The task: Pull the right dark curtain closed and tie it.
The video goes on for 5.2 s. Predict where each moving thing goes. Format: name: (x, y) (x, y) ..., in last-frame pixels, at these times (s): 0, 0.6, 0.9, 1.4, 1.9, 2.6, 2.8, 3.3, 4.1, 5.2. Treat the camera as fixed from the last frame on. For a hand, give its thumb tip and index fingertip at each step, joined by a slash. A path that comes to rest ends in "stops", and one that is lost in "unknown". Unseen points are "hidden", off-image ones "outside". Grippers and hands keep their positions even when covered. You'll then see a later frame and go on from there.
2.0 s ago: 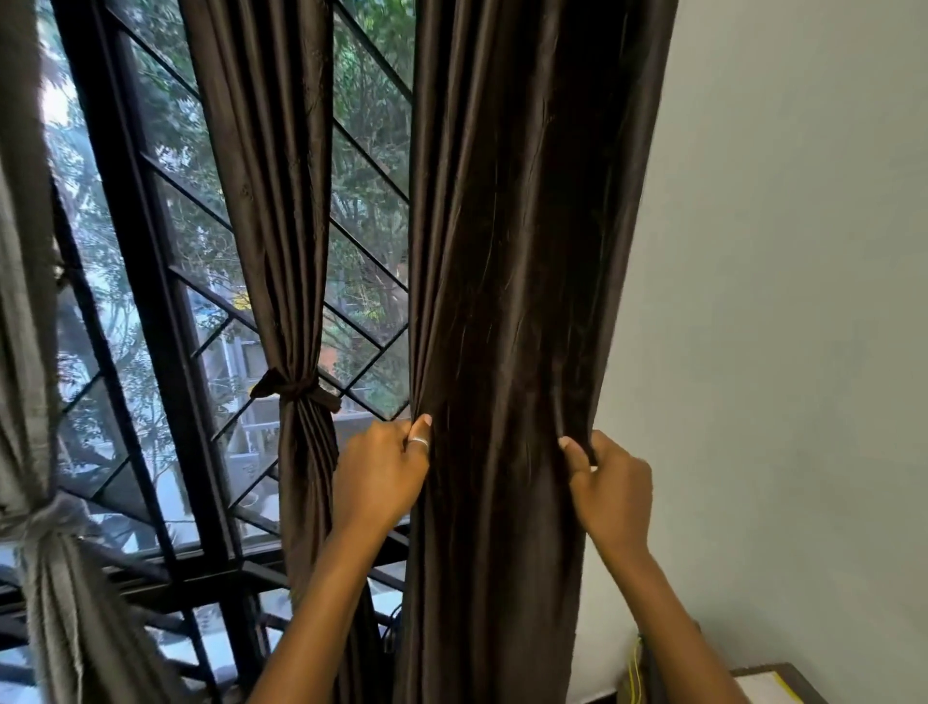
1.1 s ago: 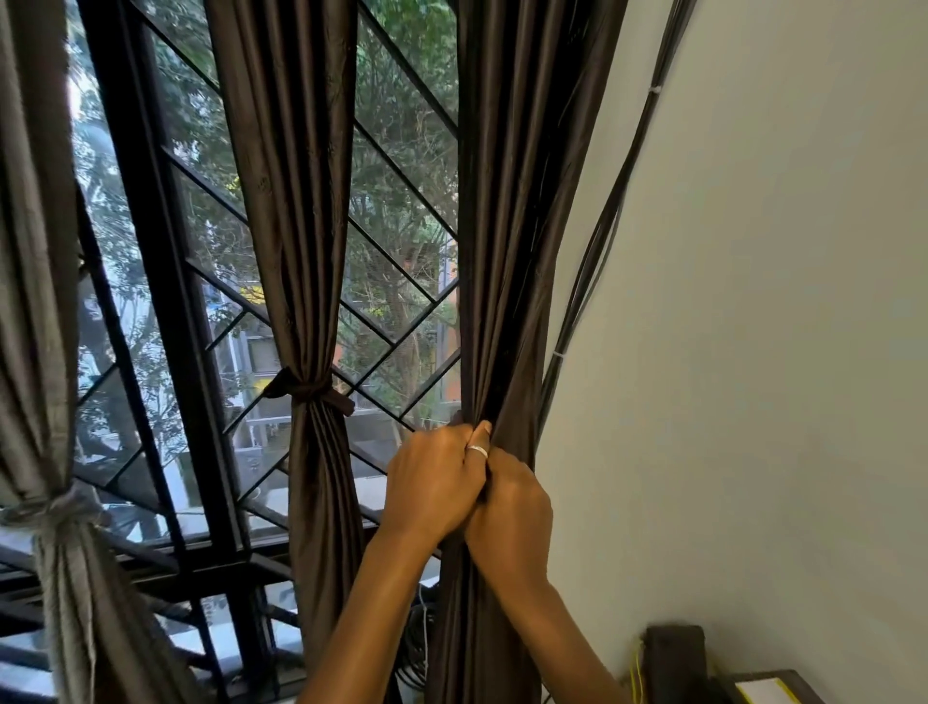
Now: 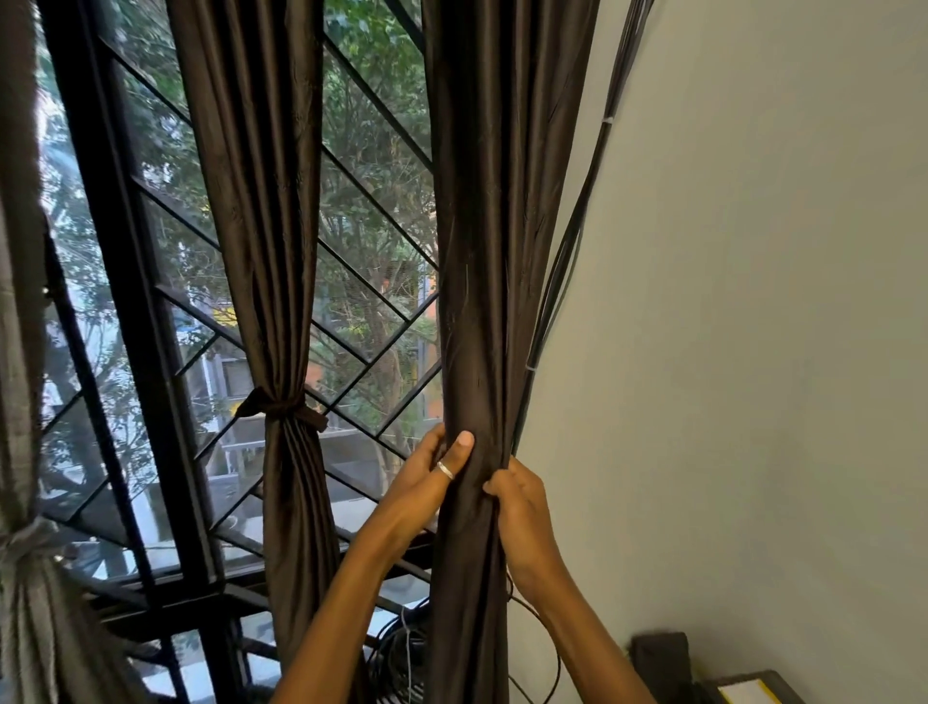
brown fabric curtain tie: hidden hidden hidden hidden hidden hidden hidden hidden (490, 467) (466, 451)
left hand: (474, 432)/(470, 422) (471, 440)/(480, 445) (466, 441)/(475, 447) (470, 444)/(476, 454) (468, 449)/(476, 453) (478, 452)/(464, 488) (473, 449)/(473, 443) (475, 448)/(473, 432) (463, 486)/(485, 466) (460, 448)/(467, 439)
right hand: (488, 477)/(462, 469) (476, 475)/(473, 463) (475, 479)/(495, 441) (473, 461)/(477, 448) (470, 466)/(472, 437) (482, 465)/(489, 476) (482, 467)/(487, 475) (481, 468)/(494, 470) (493, 459)/(512, 431) (447, 504)/(460, 466)

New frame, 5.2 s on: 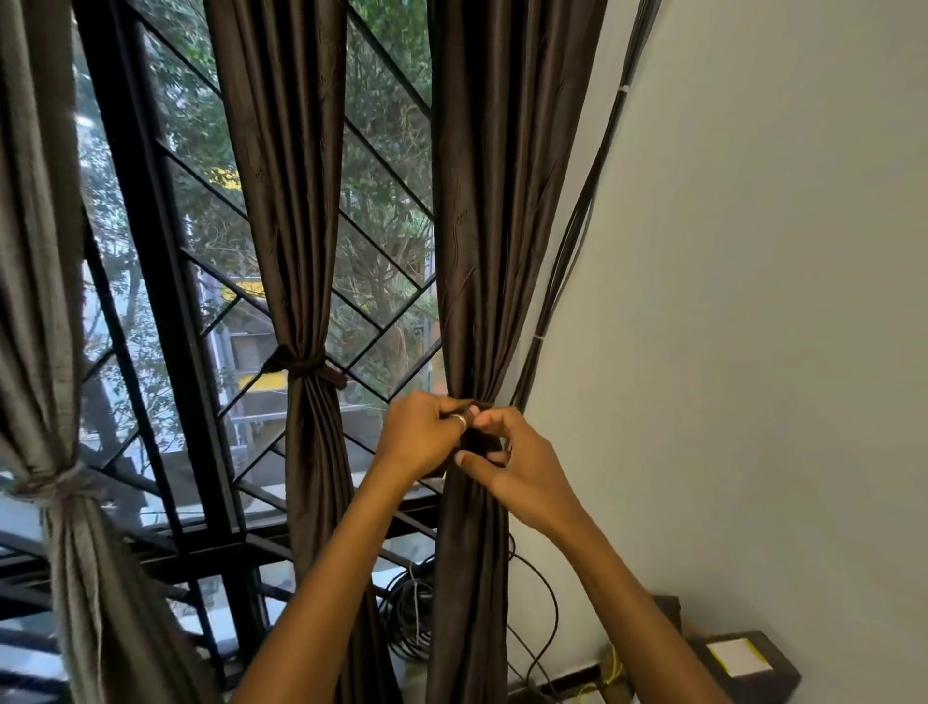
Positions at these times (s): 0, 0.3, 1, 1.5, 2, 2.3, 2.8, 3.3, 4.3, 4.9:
dark brown curtain: (483, 327) (483, 336) (476, 356) (470, 346) (470, 336) (473, 334) (470, 333) (481, 334) (472, 344) (469, 357)
brown fabric curtain tie: (476, 411) (472, 408) (476, 419) (461, 412) (477, 410) (481, 409) (477, 410) (477, 422) (474, 431) (464, 437)
left hand: (470, 408)/(477, 400) (472, 405)/(477, 413) (471, 413)/(479, 405) (457, 419)/(469, 408) (454, 441)/(468, 410) (462, 441)/(459, 442) (474, 415)/(451, 431) (464, 415)/(454, 423) (459, 439)/(462, 416) (431, 443)/(434, 425)
right hand: (458, 457)/(470, 424) (426, 492)/(471, 416) (482, 447)/(475, 437) (474, 410)/(461, 407) (466, 391)/(463, 398) (466, 374)/(478, 401) (482, 390)/(480, 400) (472, 436)/(489, 437) (483, 435)/(485, 431) (493, 435)/(495, 434)

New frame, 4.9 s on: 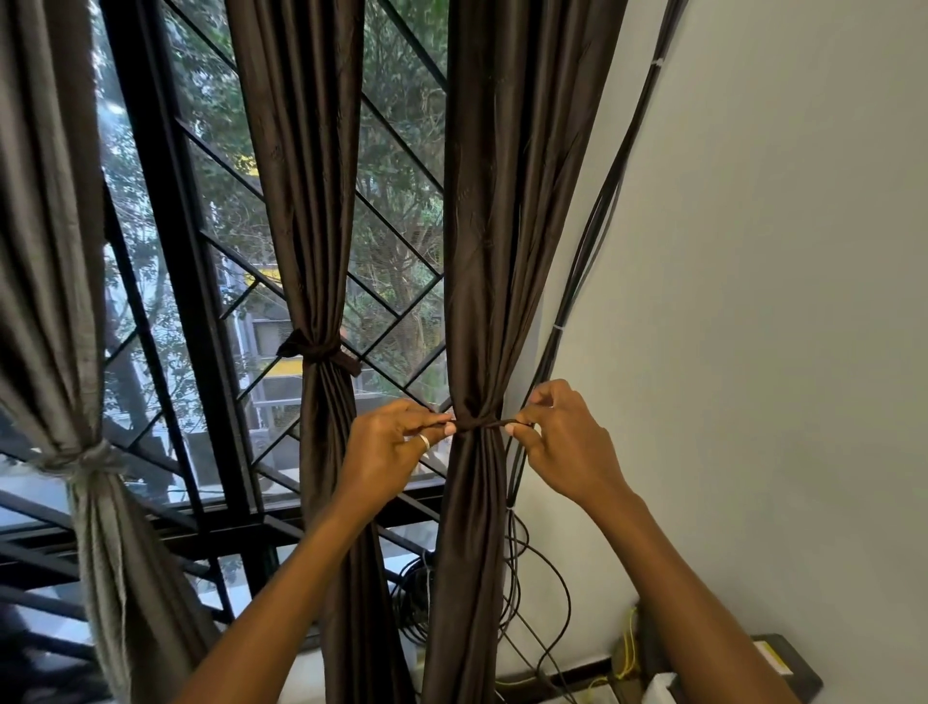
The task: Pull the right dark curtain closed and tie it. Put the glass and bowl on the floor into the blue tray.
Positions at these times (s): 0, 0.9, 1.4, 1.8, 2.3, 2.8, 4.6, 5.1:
dark brown curtain: (487, 341) outside stops
brown fabric curtain tie: (480, 422) (480, 388) (480, 388) (480, 388) (480, 388) hidden hidden hidden
left hand: (447, 427)/(450, 409) (456, 500)/(458, 494) (428, 639)/(426, 635) outside outside outside outside outside
right hand: (510, 421)/(512, 420) (517, 495)/(511, 510) (495, 613)/(489, 655) outside outside outside outside outside

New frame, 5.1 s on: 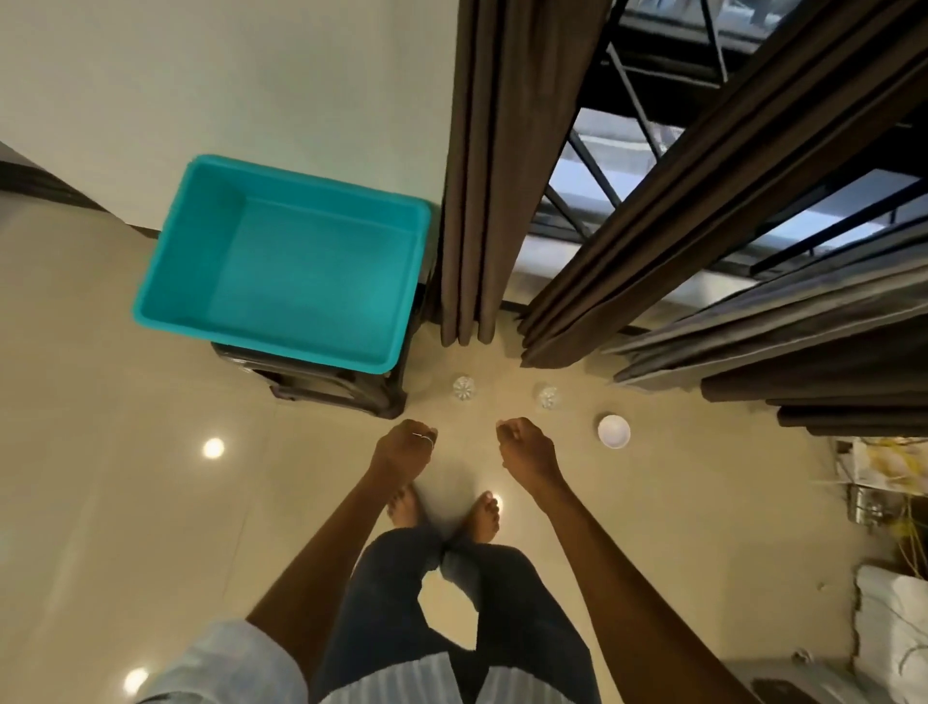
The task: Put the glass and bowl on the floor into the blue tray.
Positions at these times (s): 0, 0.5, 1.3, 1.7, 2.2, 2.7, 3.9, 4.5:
clear patterned glass: (463, 388) (463, 388) (465, 390) (467, 391) (476, 412) (455, 420) (249, 284) (222, 257)
left hand: (425, 441)/(435, 434) (441, 408)/(447, 404) (456, 392)/(456, 383) (458, 394)/(459, 384) (461, 416)/(460, 408) (433, 426)/(436, 423) (198, 269)/(201, 247) (184, 248)/(188, 239)
right hand: (499, 423)/(500, 434) (483, 405)/(483, 408) (469, 400)/(465, 395) (471, 396)/(473, 387) (492, 425)/(498, 407) (476, 434)/(484, 409) (242, 275)/(269, 257) (222, 247)/(246, 231)

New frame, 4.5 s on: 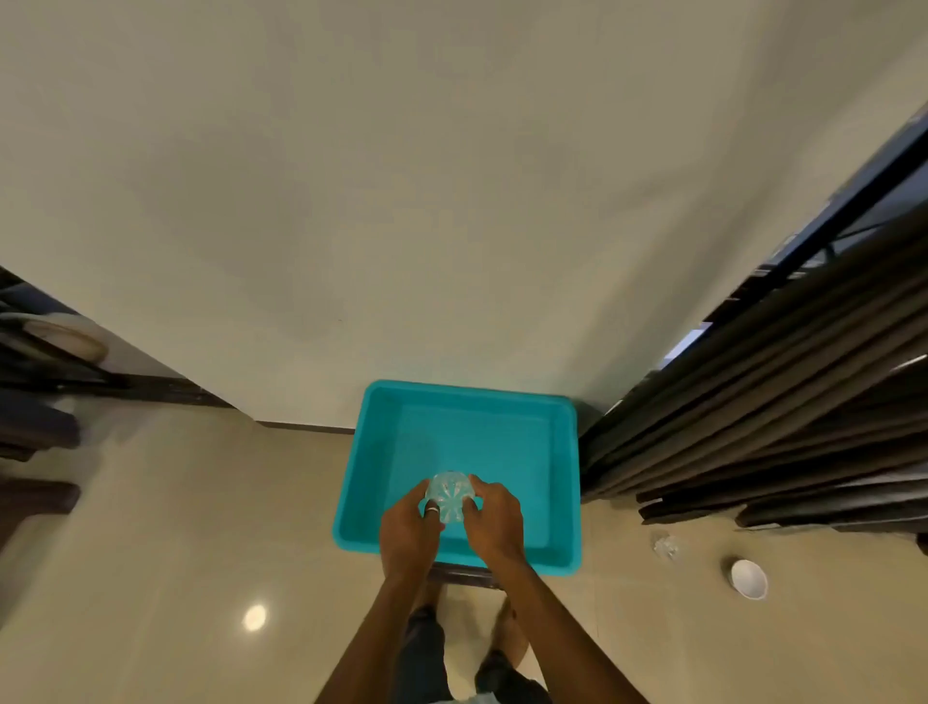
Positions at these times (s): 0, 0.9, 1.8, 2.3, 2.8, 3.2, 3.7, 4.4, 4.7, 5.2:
clear patterned glass: (451, 495) (409, 425) (403, 421) stops
left hand: (440, 501)/(437, 490) (395, 429)/(401, 413) (389, 442)/(381, 440) (448, 471)/(437, 463) (578, 569)/(560, 548) (745, 673)/(721, 631) (829, 648)/(791, 619) (853, 620)/(838, 617) (899, 629)/(871, 623) (859, 614)/(829, 605)
right hand: (468, 495)/(475, 472) (409, 432)/(413, 417) (419, 438)/(435, 422) (466, 469)/(486, 466) (604, 599)/(616, 591) outside outside (910, 672)/(898, 667) outside (902, 632)/(884, 628)

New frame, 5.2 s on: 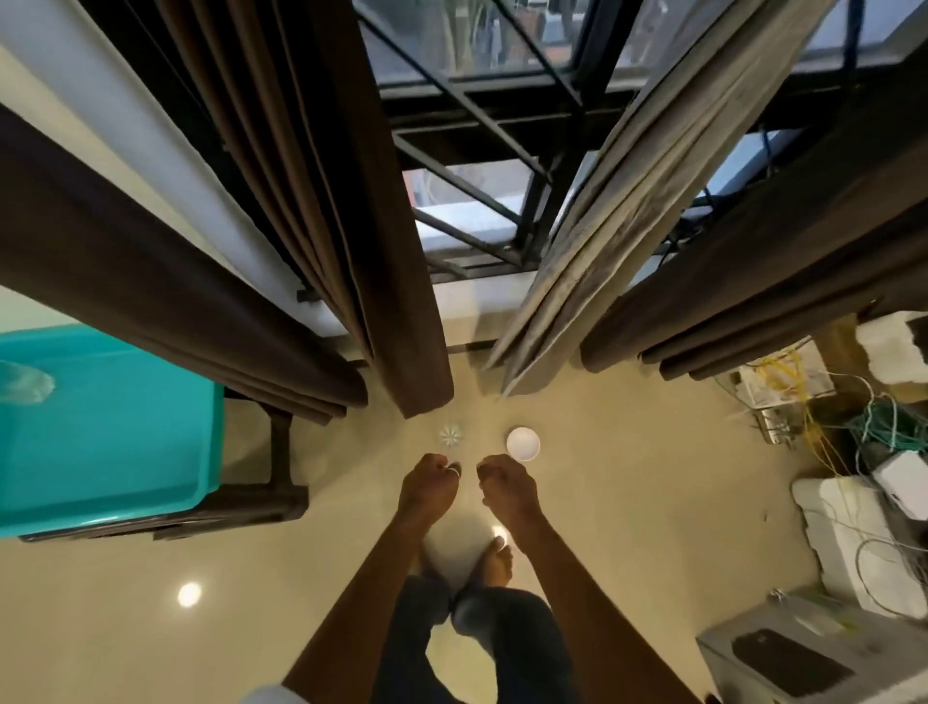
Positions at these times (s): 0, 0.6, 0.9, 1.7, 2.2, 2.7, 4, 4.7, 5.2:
clear patterned glass: (451, 434) (451, 434) (451, 438) (454, 441) (452, 472) (410, 488) (156, 518) (100, 460) (95, 449)
left hand: (456, 466)/(448, 464) (445, 444)/(446, 443) (445, 442)/(432, 436) (445, 444)/(444, 437) (434, 479)/(437, 465) (374, 505)/(376, 490) (36, 583)/(65, 568) outside/(2, 493) outside
right hand: (482, 473)/(474, 473) (466, 451)/(465, 447) (460, 444)/(463, 440) (461, 443)/(457, 439) (457, 482)/(460, 471) (411, 519)/(409, 493) (87, 583)/(103, 552) (38, 495)/(56, 476) (32, 469)/(71, 446)

